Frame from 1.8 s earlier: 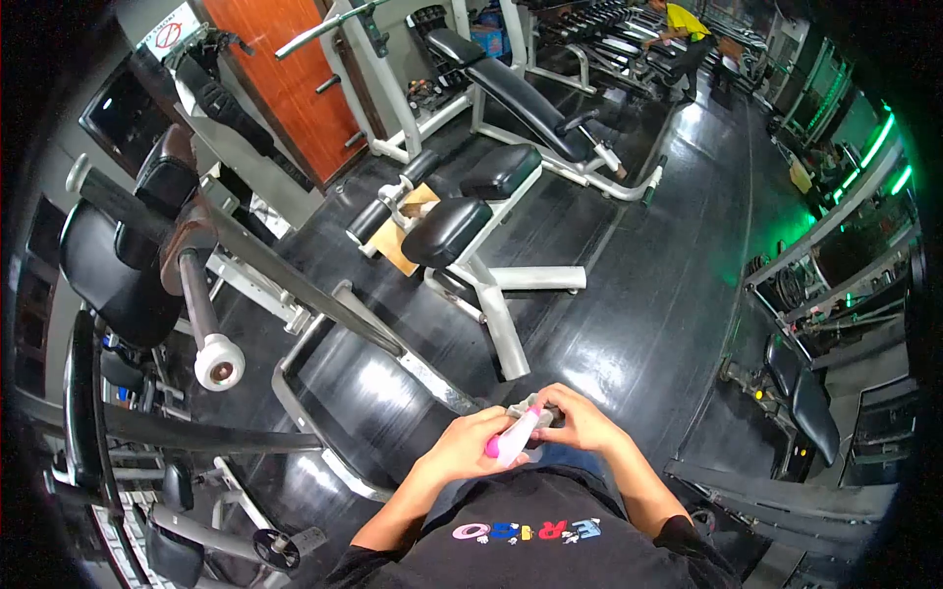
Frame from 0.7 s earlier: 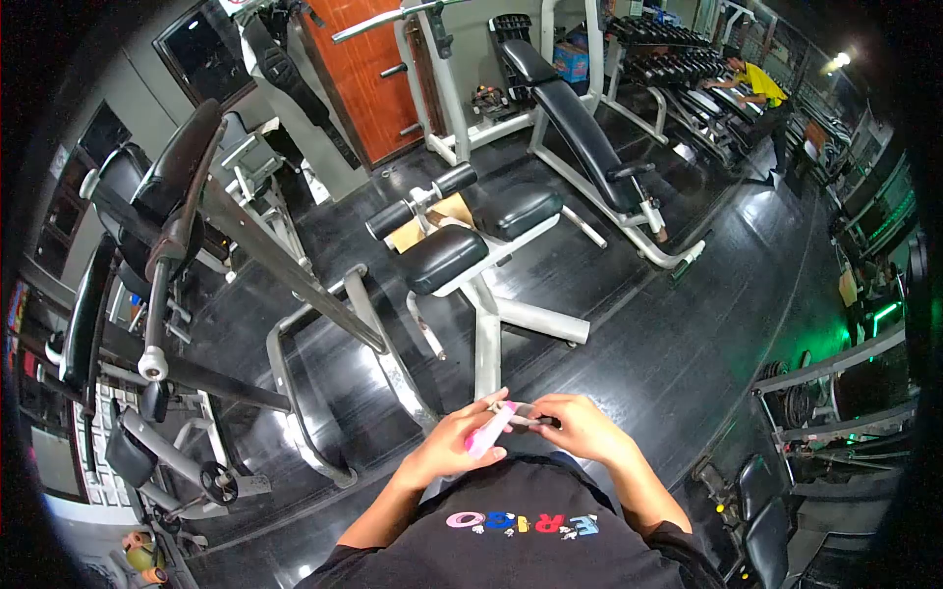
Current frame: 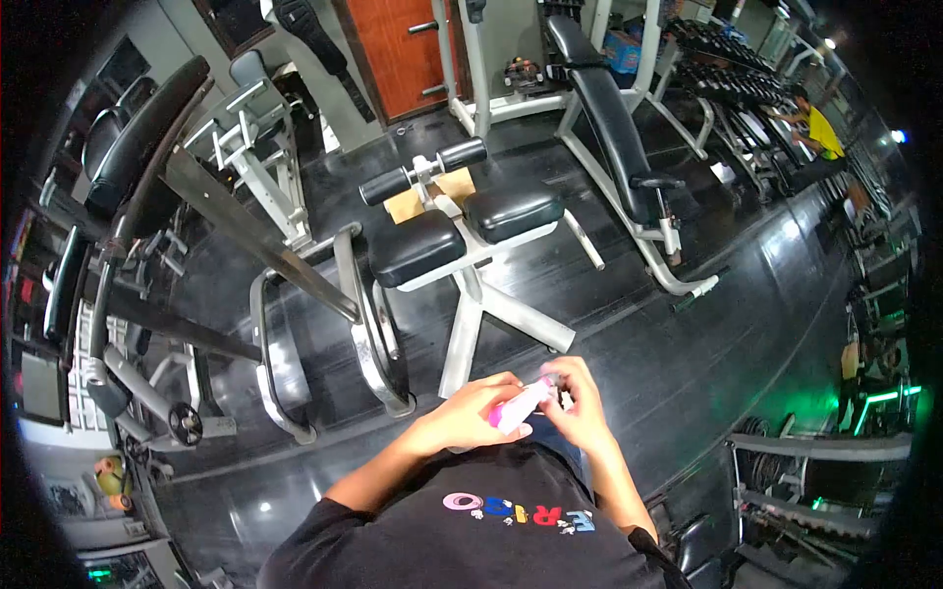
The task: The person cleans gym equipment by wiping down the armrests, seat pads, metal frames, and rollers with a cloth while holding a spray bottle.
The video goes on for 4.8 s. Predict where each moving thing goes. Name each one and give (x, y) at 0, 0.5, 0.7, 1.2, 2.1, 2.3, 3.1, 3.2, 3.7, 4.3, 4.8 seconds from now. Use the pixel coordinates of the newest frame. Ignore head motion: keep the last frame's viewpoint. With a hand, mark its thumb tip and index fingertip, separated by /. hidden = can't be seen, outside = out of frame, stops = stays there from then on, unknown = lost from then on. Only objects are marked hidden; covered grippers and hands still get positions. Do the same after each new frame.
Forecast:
clear spray bottle with pink and white nozzle: (516, 409) (571, 374) (555, 370) (445, 308) (403, 269) (401, 272) (385, 278) (386, 277) (380, 281) (385, 285) (385, 307)
gray-beige cleaning cloth: (554, 389) (594, 361) (568, 360) (553, 301) (484, 202) (460, 169) (394, 228) (406, 232) (410, 238) (404, 245) (399, 274)
left hand: (526, 433)/(526, 396) (591, 393)/(574, 370) (577, 386)/(558, 363) (453, 278)/(460, 284) (415, 243)/(419, 264) (408, 250)/(413, 265) (388, 263)/(391, 270) (394, 262)/(394, 271) (385, 265)/(386, 274) (390, 270)/(390, 277) (386, 291)/(388, 297)
right hand: (543, 400)/(544, 369) (585, 381)/(583, 358) (557, 381)/(548, 366) (553, 306)/(550, 308) (486, 199)/(484, 203) (459, 177)/(456, 176) (407, 241)/(386, 230) (429, 242)/(397, 236) (433, 247)/(401, 241) (423, 251)/(395, 254) (416, 281)/(401, 285)

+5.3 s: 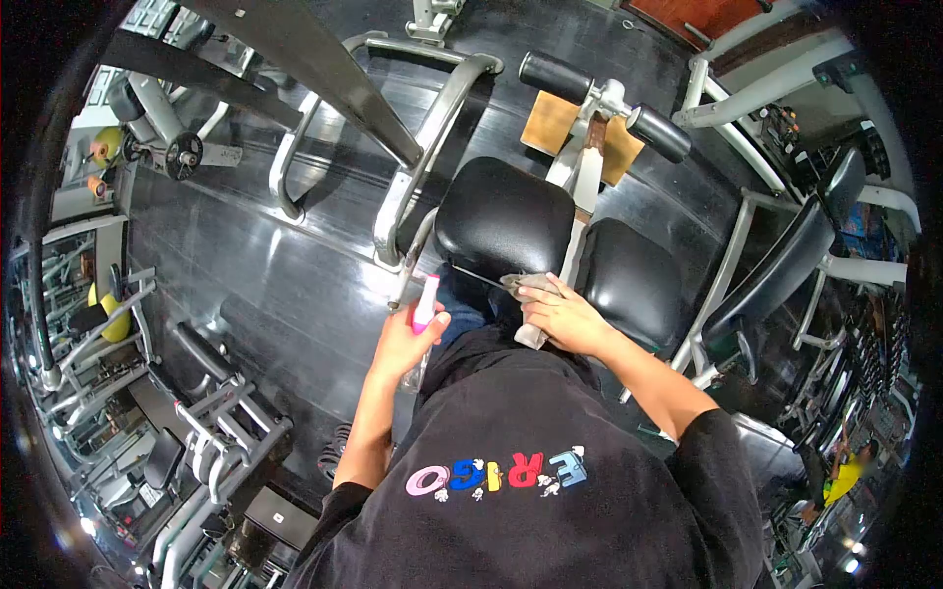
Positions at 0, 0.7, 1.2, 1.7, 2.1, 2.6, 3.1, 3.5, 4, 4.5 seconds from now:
clear spray bottle with pink and white nozzle: (421, 321) (504, 318) (519, 312) (513, 316) (506, 295) (477, 266) stops
gray-beige cleaning cloth: (530, 300) (631, 289) (681, 293) (665, 300) (634, 294) (540, 250) (553, 256) (566, 210) (564, 194) (569, 242)
left hand: (445, 318)/(438, 312) (525, 334)/(495, 321) (538, 331)/(511, 315) (530, 335)/(502, 318) (529, 312)/(502, 302) (498, 250)/(499, 250) (492, 244)/(495, 251) stops
right hand: (545, 329)/(531, 320) (640, 304)/(637, 291) (690, 301)/(687, 287) (672, 312)/(671, 296) (644, 296)/(633, 308) (541, 280)/(541, 243) (542, 284)/(562, 248) (559, 228)/(577, 204) (558, 203)/(577, 192) (566, 263)/(572, 239)

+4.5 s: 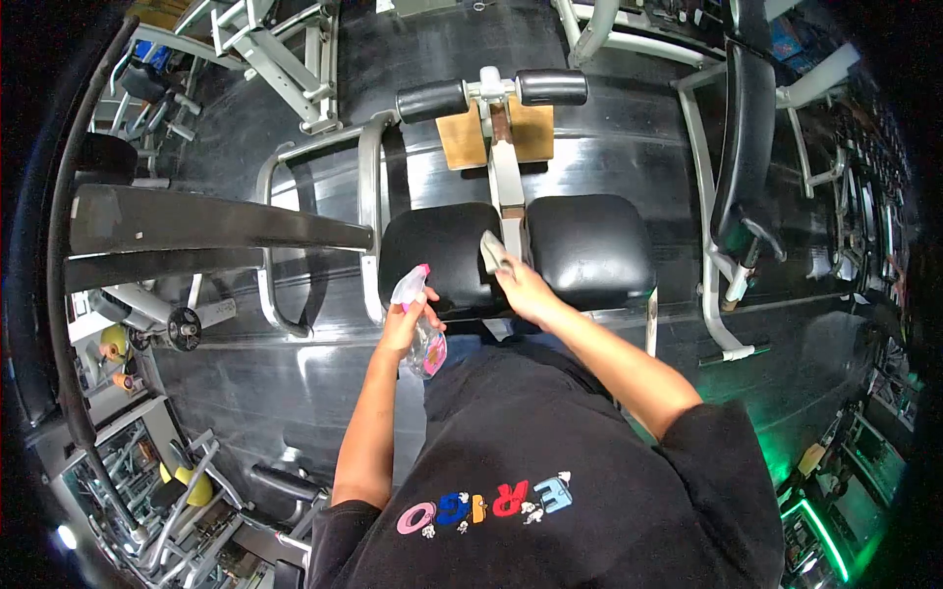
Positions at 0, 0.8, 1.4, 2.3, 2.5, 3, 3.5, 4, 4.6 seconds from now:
clear spray bottle with pink and white nozzle: (417, 320) (423, 333) (415, 453) (403, 457) (400, 458) (398, 412) (411, 430) (400, 388) (426, 344)
gray-beige cleaning cloth: (492, 252) (537, 311) (494, 354) (369, 327) (369, 324) (368, 298) (373, 249) (476, 195) (459, 216)
left hand: (424, 292)/(435, 295) (437, 316)/(442, 318) (427, 450)/(425, 443) (420, 460)/(409, 452) (415, 461)/(407, 450) (415, 411)/(408, 401) (425, 424)/(421, 421) (416, 381)/(407, 377) (451, 342)/(437, 333)
right hand: (498, 273)/(496, 247) (541, 307)/(539, 297) (495, 348)/(499, 336) (388, 340)/(382, 329) (383, 331)/(381, 319) (381, 326)/(368, 319) (370, 252)/(386, 239) (479, 201)/(490, 191) (467, 234)/(451, 216)

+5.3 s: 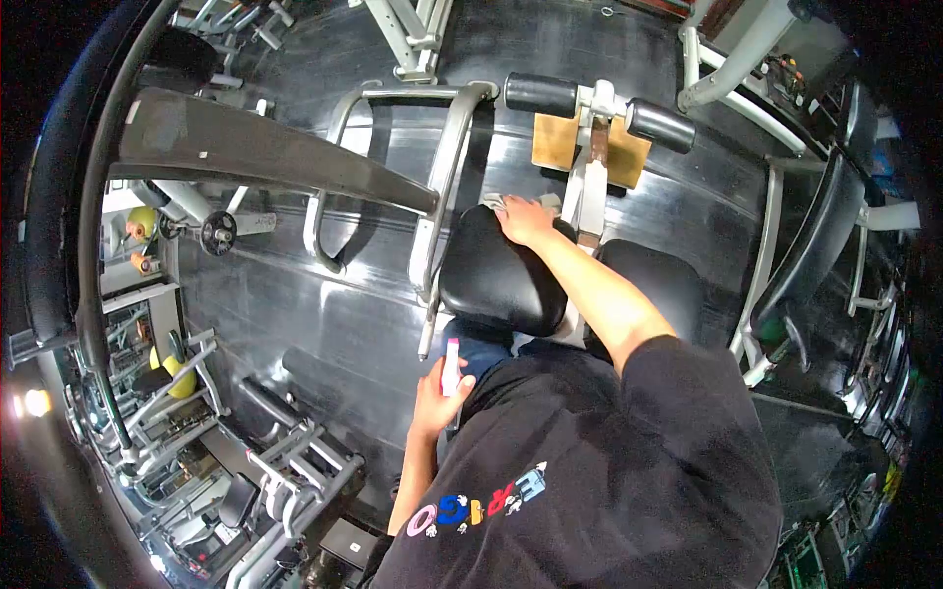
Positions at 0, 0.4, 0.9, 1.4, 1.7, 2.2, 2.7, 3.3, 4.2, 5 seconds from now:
clear spray bottle with pink and white nozzle: (451, 377) (441, 366) (441, 377) (436, 379) (422, 378) (448, 351) (586, 335) (603, 363) (557, 337) (558, 338)
gray-beige cleaning cloth: (513, 205) (473, 254) (483, 248) (537, 225) (477, 244) (551, 301) (696, 359) (712, 391) (659, 349) (703, 353)
left hand: (473, 376)/(461, 364) (463, 370)/(453, 354) (461, 379)/(452, 366) (458, 383)/(450, 368) (441, 378)/(434, 366) (470, 355)/(463, 342) (608, 357)/(589, 347) (613, 388)/(587, 369) (581, 346)/(577, 341) (578, 353)/(574, 346)
right hand: (499, 216)/(500, 202) (476, 294)/(455, 266) (486, 281)/(467, 261) (535, 248)/(531, 224) (484, 268)/(460, 252) (563, 324)/(552, 305) (712, 366)/(703, 357) (723, 399)/(723, 384) (641, 382)/(639, 354) (698, 364)/(707, 356)

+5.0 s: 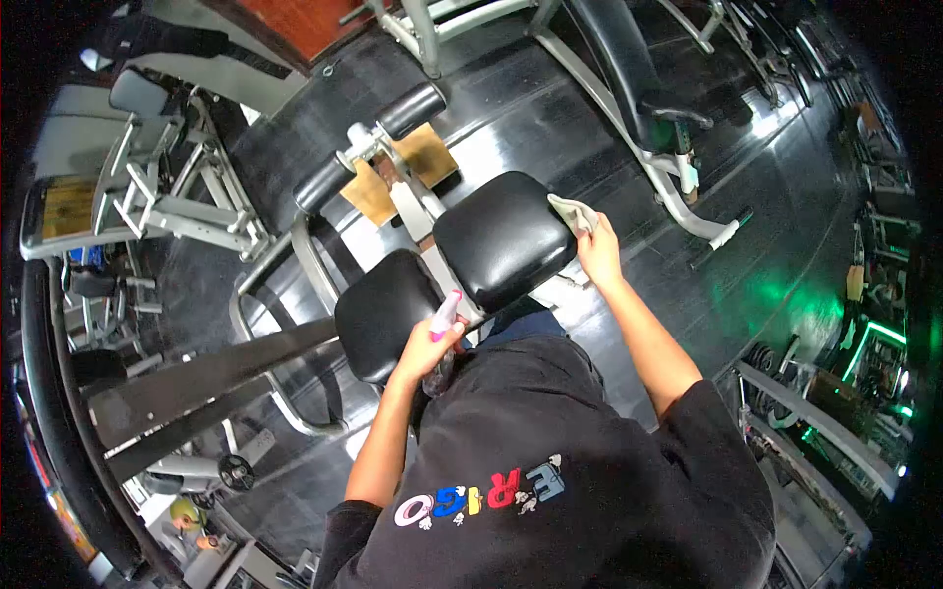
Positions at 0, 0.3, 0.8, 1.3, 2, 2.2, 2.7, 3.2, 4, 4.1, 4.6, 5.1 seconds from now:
clear spray bottle with pink and white nozzle: (439, 333) (487, 319) (512, 310) (419, 329) (389, 336) (392, 354) (402, 372) (404, 361) (461, 312) (479, 303) (453, 338) (433, 339)
gray-beige cleaning cloth: (573, 216) (595, 260) (603, 265) (519, 286) (480, 238) (460, 201) (411, 219) (428, 232) (546, 230) (559, 235) (496, 175) (514, 175)
left hand: (461, 327)/(462, 325) (511, 327)/(489, 324) (534, 327)/(511, 315) (438, 308)/(436, 289) (397, 320)/(390, 298) (407, 341)/(407, 335) (419, 362)/(417, 356) (421, 353)/(418, 347) (483, 310)/(467, 316) (500, 306)/(479, 310) (479, 338)/(460, 337) (459, 338)/(446, 330)
right hand: (579, 228)/(579, 214) (603, 255)/(597, 251) (607, 263)/(599, 263) (529, 285)/(523, 277) (472, 258)/(456, 253) (433, 218)/(428, 217) (434, 247)/(431, 246) (452, 250)/(435, 254) (566, 265)/(543, 246) (571, 269)/(552, 247) (489, 186)/(478, 176) (510, 194)/(505, 180)

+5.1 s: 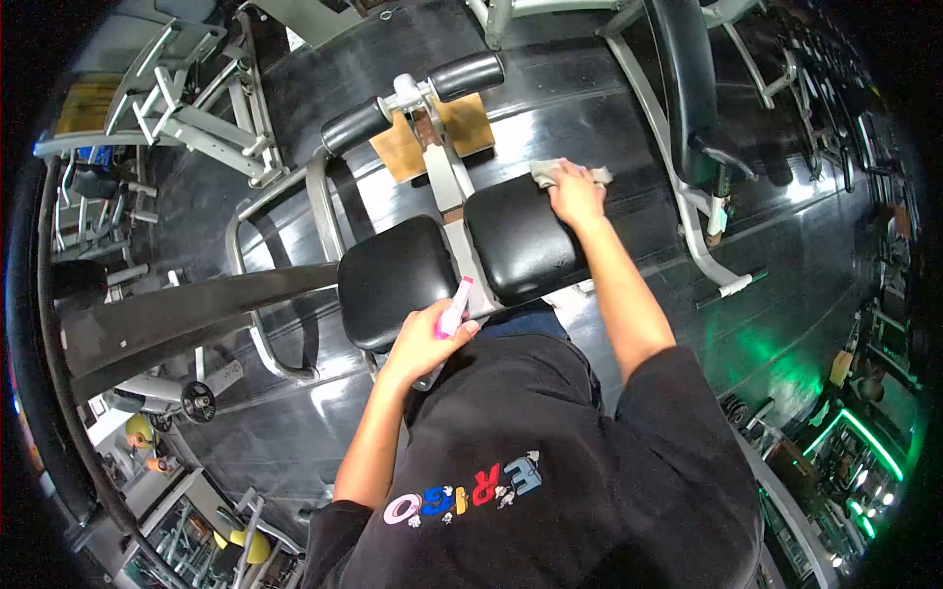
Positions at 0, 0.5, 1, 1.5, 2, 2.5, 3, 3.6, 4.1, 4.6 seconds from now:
clear spray bottle with pink and white nozzle: (446, 324) (472, 315) (492, 328) (474, 317) (437, 332) (436, 364) (429, 461) (473, 491) (522, 515) (511, 536)
gray-beige cleaning cloth: (564, 174) (565, 166) (617, 244) (520, 204) (572, 240) (613, 216) (456, 324) (531, 448) (559, 494) (533, 511)
left hand: (475, 330)/(461, 318) (498, 324)/(487, 313) (513, 341)/(486, 333) (504, 326)/(489, 309) (464, 339)/(455, 321) (463, 368)/(454, 353) (447, 462)/(441, 441) (495, 499)/(484, 474) (542, 525)/(545, 489) (531, 540)/(523, 527)
right hand: (555, 192)/(553, 175) (569, 172)/(568, 163) (611, 263)/(612, 243) (518, 242)/(498, 220) (578, 279)/(554, 257) (607, 231)/(608, 219) (475, 342)/(463, 324) (543, 457)/(545, 444) (566, 495)/(553, 484) (537, 523)/(531, 508)

